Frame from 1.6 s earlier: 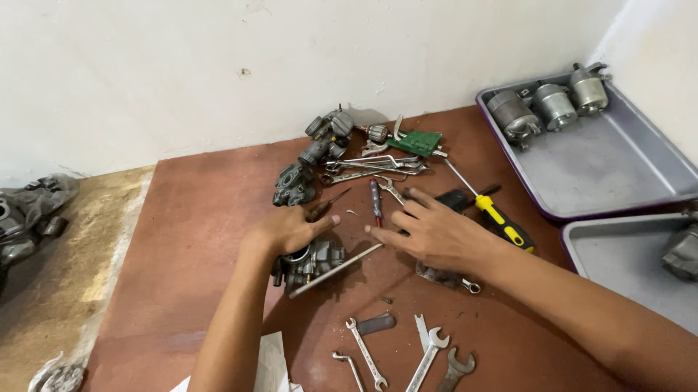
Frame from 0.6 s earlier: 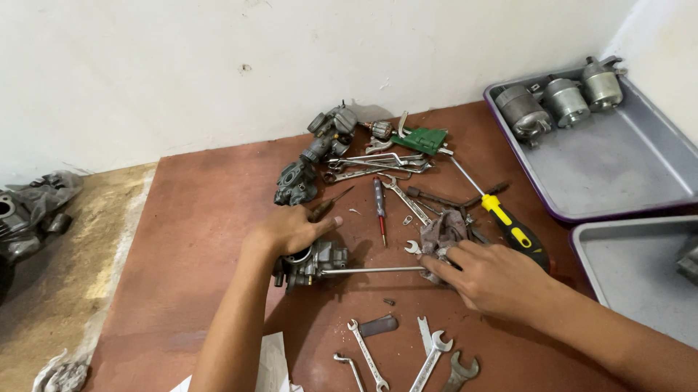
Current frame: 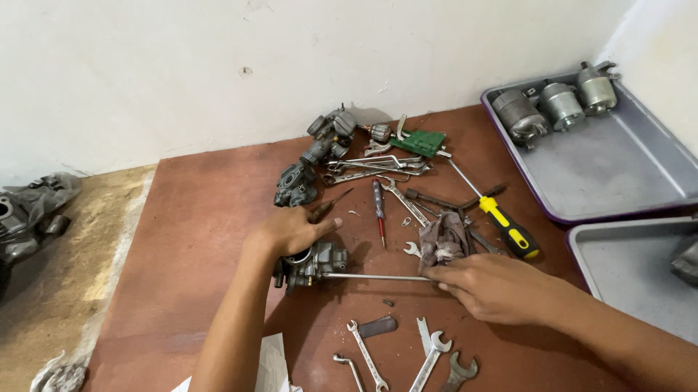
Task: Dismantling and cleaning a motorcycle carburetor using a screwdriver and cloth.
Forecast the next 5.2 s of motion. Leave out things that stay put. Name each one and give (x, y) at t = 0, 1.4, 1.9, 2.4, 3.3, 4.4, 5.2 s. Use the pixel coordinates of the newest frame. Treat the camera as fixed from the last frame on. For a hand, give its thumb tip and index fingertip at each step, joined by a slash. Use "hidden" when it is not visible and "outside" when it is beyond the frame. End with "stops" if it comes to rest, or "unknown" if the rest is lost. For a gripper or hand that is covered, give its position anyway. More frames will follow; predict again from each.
long screwdriver with red and black handle: (432, 279) (432, 302) (434, 280) (431, 281) (432, 276) (432, 280) (428, 290)
left hand: (340, 222)/(327, 201) (327, 230)/(317, 229) (323, 224)/(307, 229) (323, 222)/(305, 233) (325, 222)/(305, 233) (327, 222)/(306, 229) (329, 221)/(308, 225)
right hand: (446, 286)/(425, 271) (430, 308)/(437, 315) (450, 296)/(436, 275) (425, 287)/(434, 287) (410, 290)/(419, 280) (398, 291)/(400, 275) (411, 293)/(399, 281)

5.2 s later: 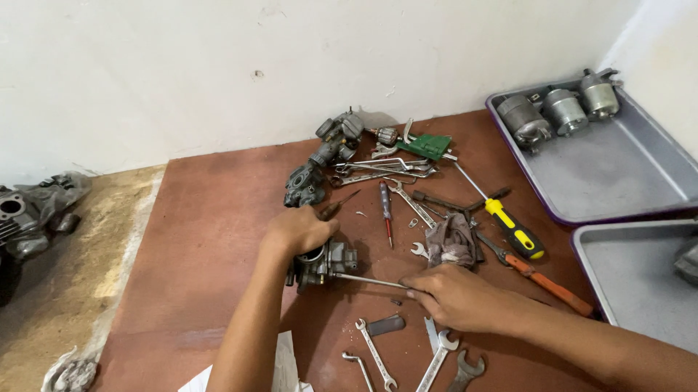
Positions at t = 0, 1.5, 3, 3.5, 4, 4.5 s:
right hand: (415, 294)/(403, 282) (395, 284)/(403, 281) (364, 276)/(373, 282) (362, 284)/(368, 280) stops

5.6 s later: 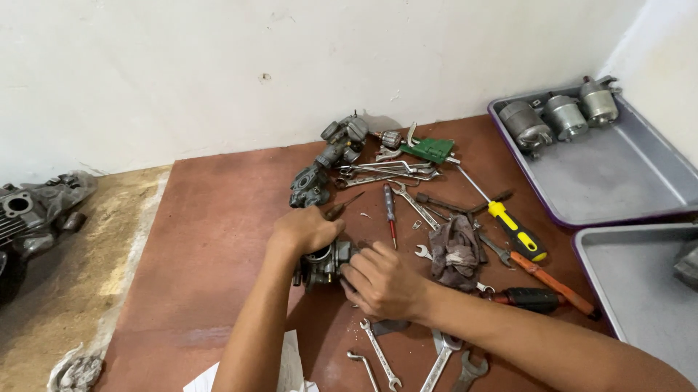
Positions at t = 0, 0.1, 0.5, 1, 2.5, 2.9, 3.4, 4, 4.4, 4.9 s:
long screwdriver with red and black handle: (464, 297) (464, 297) (464, 297) (464, 297) (464, 297) (464, 297) (464, 297) (464, 297) (447, 306) (448, 297)
small dark screw: hidden hidden hidden hidden hidden hidden (406, 292) (354, 362) (357, 368) (357, 368)
small dark screw: hidden (357, 306) (357, 306) (356, 307) (344, 364) stops
left hand: (339, 223)/(318, 228) (339, 224)/(318, 228) (339, 224)/(318, 230) (340, 224)/(319, 228) (341, 227)/(318, 231) (343, 228)/(318, 231) (343, 228)/(319, 233) (343, 225)/(319, 229) (345, 228)/(320, 227) (346, 244)/(331, 238)
right hand: (345, 284)/(348, 274) (348, 285)/(348, 271) (347, 285)/(349, 271) (356, 310)/(358, 303) (422, 316)/(421, 293) (429, 305)/(434, 298) (420, 293)/(412, 288) (376, 361)/(369, 346) (442, 320)/(435, 292) (443, 306)/(441, 295)

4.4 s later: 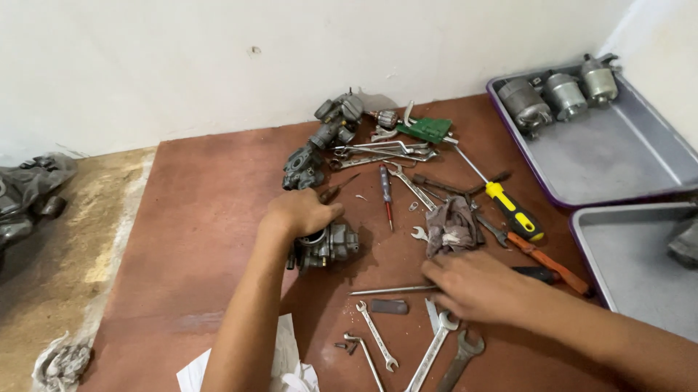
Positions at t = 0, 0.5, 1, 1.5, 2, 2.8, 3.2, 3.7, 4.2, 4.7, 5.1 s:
grey metal carburetor: (323, 245) (321, 249) (302, 247) (287, 243) (285, 244) (295, 249) (309, 253) stops
long screwdriver with red and black handle: (447, 286) (447, 278) (464, 260) (480, 258) (476, 254) (478, 266) (484, 292) (485, 284) (478, 297) (466, 298) (485, 287)
left hand: (340, 209)/(314, 209) (340, 225)/(326, 220) (317, 220)/(320, 219) (295, 216)/(308, 218) (296, 216)/(309, 219) (309, 215)/(314, 221) (329, 212)/(326, 219) (322, 212)/(321, 219) (327, 213)/(328, 222) (325, 212)/(319, 221) (324, 207)/(321, 217)
right hand: (438, 300)/(431, 272) (440, 286)/(437, 276) (453, 267)/(441, 258) (456, 270)/(432, 249) (441, 271)/(423, 253) (446, 287)/(429, 263) (423, 292)/(431, 293) (440, 288)/(432, 284) (412, 298)/(418, 309) (425, 300)/(415, 300) (437, 283)/(410, 258)

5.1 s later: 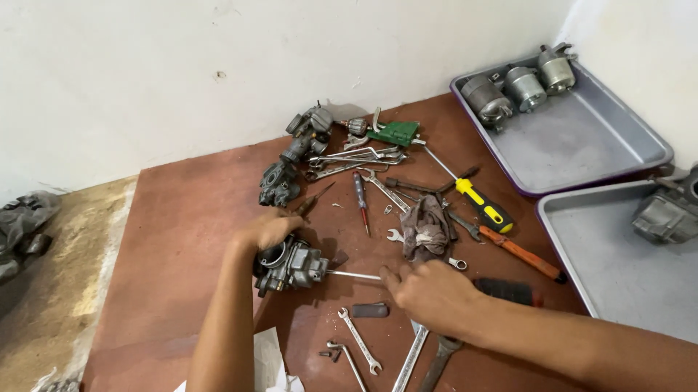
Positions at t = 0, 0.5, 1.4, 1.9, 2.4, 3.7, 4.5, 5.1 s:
long screwdriver with red and black handle: (432, 284) (429, 293) (432, 282) (433, 281) (430, 284) (434, 276) (434, 274) (431, 267)
left hand: (302, 221)/(301, 232) (300, 222)/(298, 232) (305, 226)/(301, 234) (305, 248)/(307, 235) (304, 247)/(304, 232) (303, 246)/(303, 233) (293, 243)/(294, 241) (294, 242)/(294, 241)
right hand: (413, 285)/(386, 263) (394, 292)/(402, 296) (385, 280)/(379, 268) (386, 278)/(376, 266) (374, 285)/(374, 269) (373, 278)/(363, 267) (349, 276)/(354, 268) (355, 277)/(349, 270)

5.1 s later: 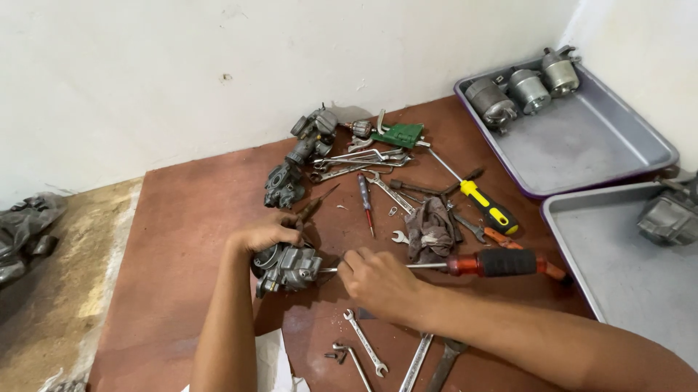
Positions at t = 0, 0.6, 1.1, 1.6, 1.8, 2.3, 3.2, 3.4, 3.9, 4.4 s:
right hand: (360, 276)/(353, 268) (362, 283)/(351, 269) (342, 276)/(349, 261) (323, 270)/(320, 266) (321, 269)/(327, 271) (331, 257)/(334, 255) (328, 261)/(336, 260) stops

